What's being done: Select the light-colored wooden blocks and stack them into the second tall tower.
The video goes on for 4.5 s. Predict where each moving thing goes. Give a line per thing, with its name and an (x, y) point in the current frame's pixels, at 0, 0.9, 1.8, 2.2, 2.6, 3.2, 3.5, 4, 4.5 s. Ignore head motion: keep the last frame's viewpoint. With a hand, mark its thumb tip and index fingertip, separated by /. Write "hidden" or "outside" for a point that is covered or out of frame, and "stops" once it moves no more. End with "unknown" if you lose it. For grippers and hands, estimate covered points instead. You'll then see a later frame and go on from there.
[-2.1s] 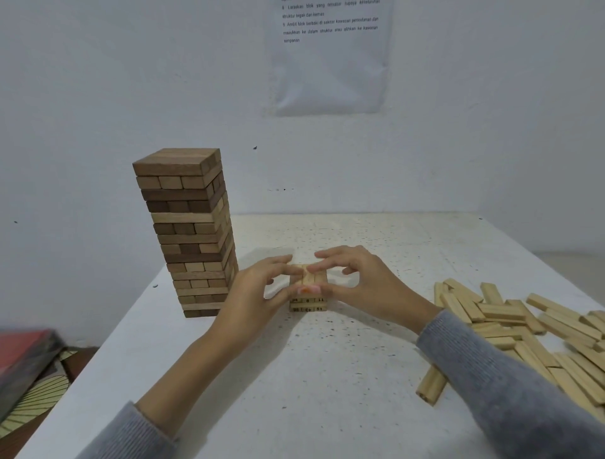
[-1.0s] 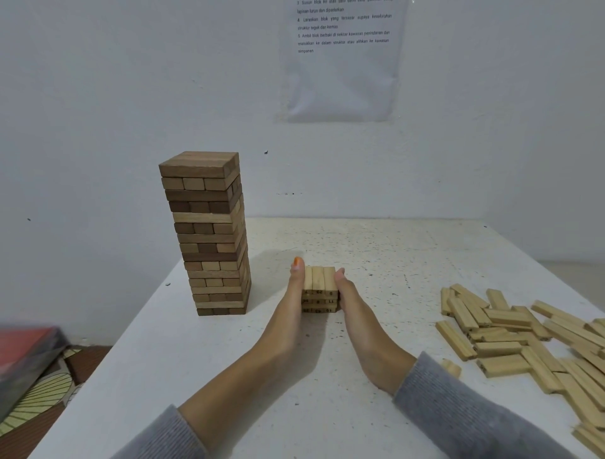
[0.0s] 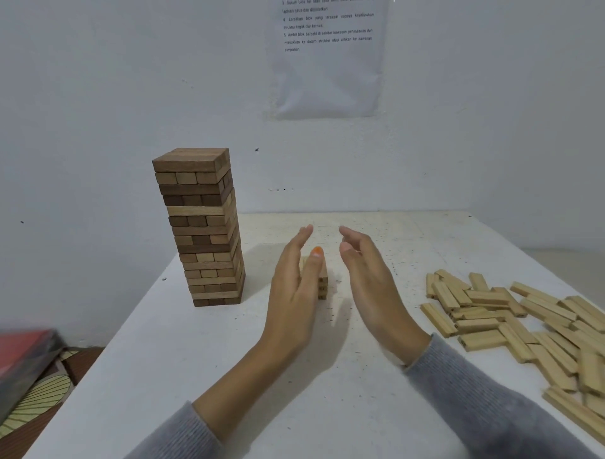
light wooden block: hidden hidden hidden (538, 363) (471, 347) (347, 330) (343, 333) (344, 335) (351, 336)
light wooden block: hidden hidden outside (595, 365) (554, 332) (377, 315) (362, 323) (362, 325) (359, 328)
light wooden block: hidden hidden outside outside (594, 339) (401, 300) (382, 307) (379, 303) (370, 322)
left hand: (322, 246)/(316, 219) (439, 337)/(442, 323) (581, 341)/(587, 333) (550, 338)/(567, 331) (486, 324)/(495, 321) (353, 317)/(358, 305) (346, 331)/(349, 311) (333, 322)/(348, 308) (346, 332)/(342, 303)
right hand: (342, 242)/(337, 221) (516, 358)/(513, 353) outside (562, 375)/(573, 338) (532, 331)/(549, 308) (365, 307)/(368, 298) (347, 318)/(347, 309) (380, 294)/(364, 283) (354, 349)/(351, 291)

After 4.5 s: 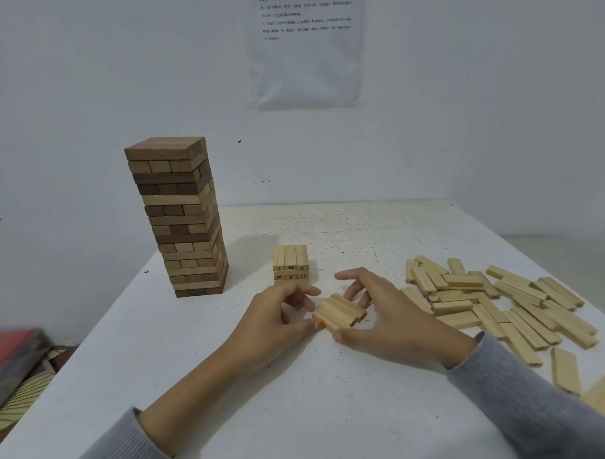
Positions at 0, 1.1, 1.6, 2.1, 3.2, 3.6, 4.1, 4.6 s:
light wooden block: (330, 320) (340, 322) (339, 321) (340, 321) (295, 242) (290, 253) stops
light wooden block: (337, 312) (338, 311) (338, 310) (339, 311) (297, 233) (290, 245) stops
light wooden block: (348, 306) (336, 300) (336, 299) (337, 301) (297, 225) (290, 237) (290, 243) (290, 242)
left hand: (325, 316)/(321, 289) (320, 318)/(308, 326) (331, 330)/(316, 280) (333, 332)/(316, 286) (278, 239)/(279, 215) (270, 252)/(274, 231) (272, 257)/(274, 237) (274, 248)/(268, 232)

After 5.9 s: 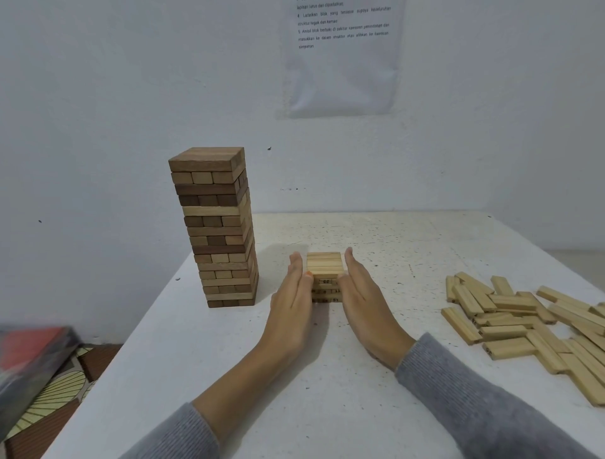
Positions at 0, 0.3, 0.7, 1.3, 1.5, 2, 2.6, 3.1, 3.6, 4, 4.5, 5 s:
light wooden block: hidden hidden hidden hidden (546, 337) (555, 341) (573, 316) (459, 320) (358, 339) (365, 349) (367, 343) (369, 342)
light wooden block: hidden hidden hidden (604, 356) (604, 356) (604, 356) (604, 350) (498, 332) (386, 338) (385, 341) stops
light wooden block: hidden hidden hidden (580, 325) (582, 323) outside outside (522, 322) (399, 324) (424, 328) (397, 339) (395, 341)
left hand: (306, 271)/(299, 247) (314, 263)/(313, 231) (419, 288)/(431, 265) (558, 322)/(573, 315) (549, 325)/(568, 323) (568, 336)/(558, 329) (551, 301)/(568, 306) (458, 306)/(469, 294) (357, 326)/(359, 315) (372, 348)/(370, 317) (377, 362)/(370, 306) (380, 362)/(371, 303)
right hand: (339, 269)/(345, 242) (347, 257)/(346, 231) (450, 275)/(434, 257) (593, 332)/(587, 322) (582, 334)/(591, 331) outside (559, 336)/(593, 336) (472, 313)/(485, 307) (363, 326)/(372, 319) (409, 309)/(385, 308) (385, 340)/(376, 304) (391, 367)/(376, 297)

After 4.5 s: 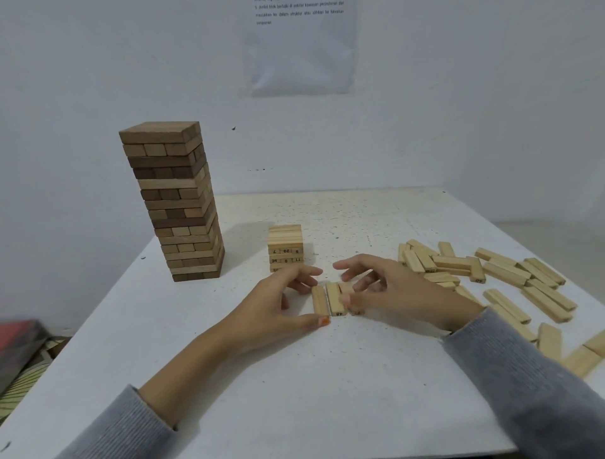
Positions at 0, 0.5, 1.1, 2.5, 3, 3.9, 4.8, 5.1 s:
light wooden block: (320, 301) (322, 300) (321, 300) (282, 214) (274, 228) stops
light wooden block: (335, 298) (334, 300) (334, 301) (296, 212) (284, 227) stops
light wooden block: (350, 298) (347, 299) (347, 300) (309, 213) (296, 228) stops
left hand: (329, 317)/(324, 269) (332, 317)/(326, 267) (331, 321)/(324, 268) (289, 228)/(285, 201) (277, 238)/(279, 223) (281, 227)/(285, 211) (256, 207)/(256, 195) (275, 214)/(304, 228)
right hand: (337, 298)/(331, 268) (342, 321)/(330, 261) (337, 324)/(328, 262) (298, 231)/(293, 207) (285, 238)/(281, 222) (299, 237)/(298, 202) (311, 220)/(312, 209) (309, 223)/(282, 231)

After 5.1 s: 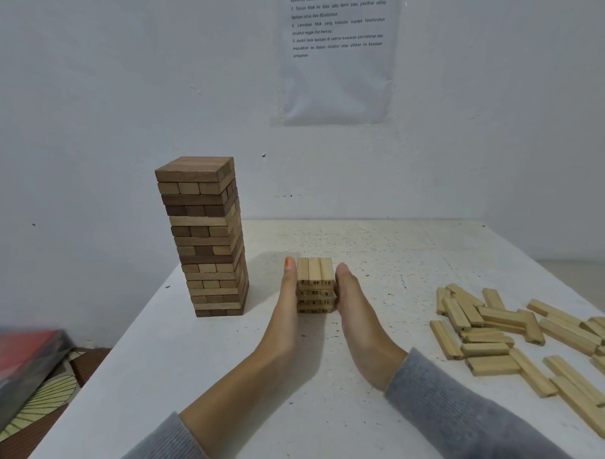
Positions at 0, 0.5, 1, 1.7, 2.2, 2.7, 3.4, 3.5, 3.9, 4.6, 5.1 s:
light wooden block: hidden hidden hidden hidden hidden (487, 334) (529, 325) (523, 325) (422, 332) (351, 360) (357, 362)
light wooden block: hidden hidden hidden hidden hidden hidden (573, 369) (569, 368) (481, 344) (371, 359) (373, 360)
light wooden block: hidden hidden hidden hidden hidden (556, 344) (593, 348) (587, 348) (505, 320) (399, 321) (389, 353)
left hand: (308, 258)/(339, 277) (308, 258)/(333, 261) (309, 259)/(333, 264) (361, 270)/(364, 237) (502, 330)/(504, 318) (502, 338)/(505, 319) (550, 322)/(548, 309) (542, 319)/(543, 310) (432, 323)/(436, 306) (350, 347)/(355, 328) (352, 356)/(357, 324)
right hand: (342, 265)/(310, 268) (334, 265)/(321, 262) (336, 262)/(326, 259) (387, 261)/(376, 241) (540, 334)/(529, 334) (539, 338)/(546, 334) (553, 347)/(562, 342) (551, 347)/(558, 340) (462, 311)/(467, 313) (372, 316)/(364, 311) (377, 334)/(380, 318)

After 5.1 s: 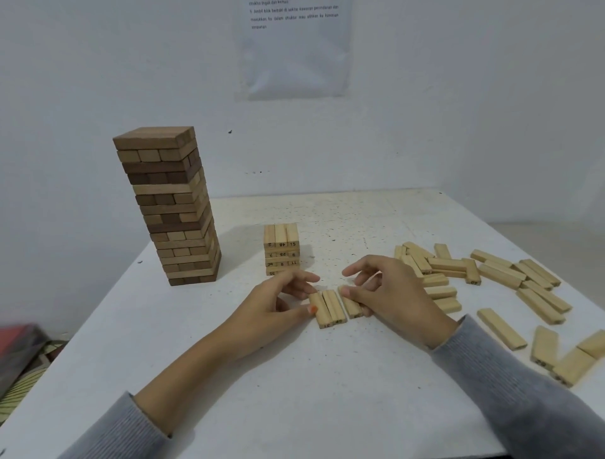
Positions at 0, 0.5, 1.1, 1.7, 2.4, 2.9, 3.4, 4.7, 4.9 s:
light wooden block: (320, 309) (336, 308) (333, 307) (332, 306) (332, 306) (332, 307) (310, 250) (278, 232) (278, 233)
light wooden block: (335, 307) (336, 297) (331, 297) (331, 296) (332, 297) (332, 296) (311, 240) (277, 226) (277, 225)
light wooden block: (350, 302) (335, 286) (329, 287) (329, 287) (330, 287) (332, 286) (310, 229) (276, 219) (277, 219)
left hand: (316, 305)/(320, 277) (329, 312)/(313, 280) (319, 312)/(320, 275) (321, 314)/(316, 276) (324, 312)/(318, 276) (337, 311)/(317, 267) (294, 252)/(299, 217) (264, 231)/(266, 214) (251, 217)/(251, 204)
right hand: (339, 286)/(341, 273) (342, 313)/(319, 263) (353, 311)/(348, 263) (353, 314)/(347, 265) (335, 310)/(326, 296) (334, 310)/(330, 295) (313, 258)/(311, 239) (283, 238)/(278, 222) (306, 215)/(297, 199)

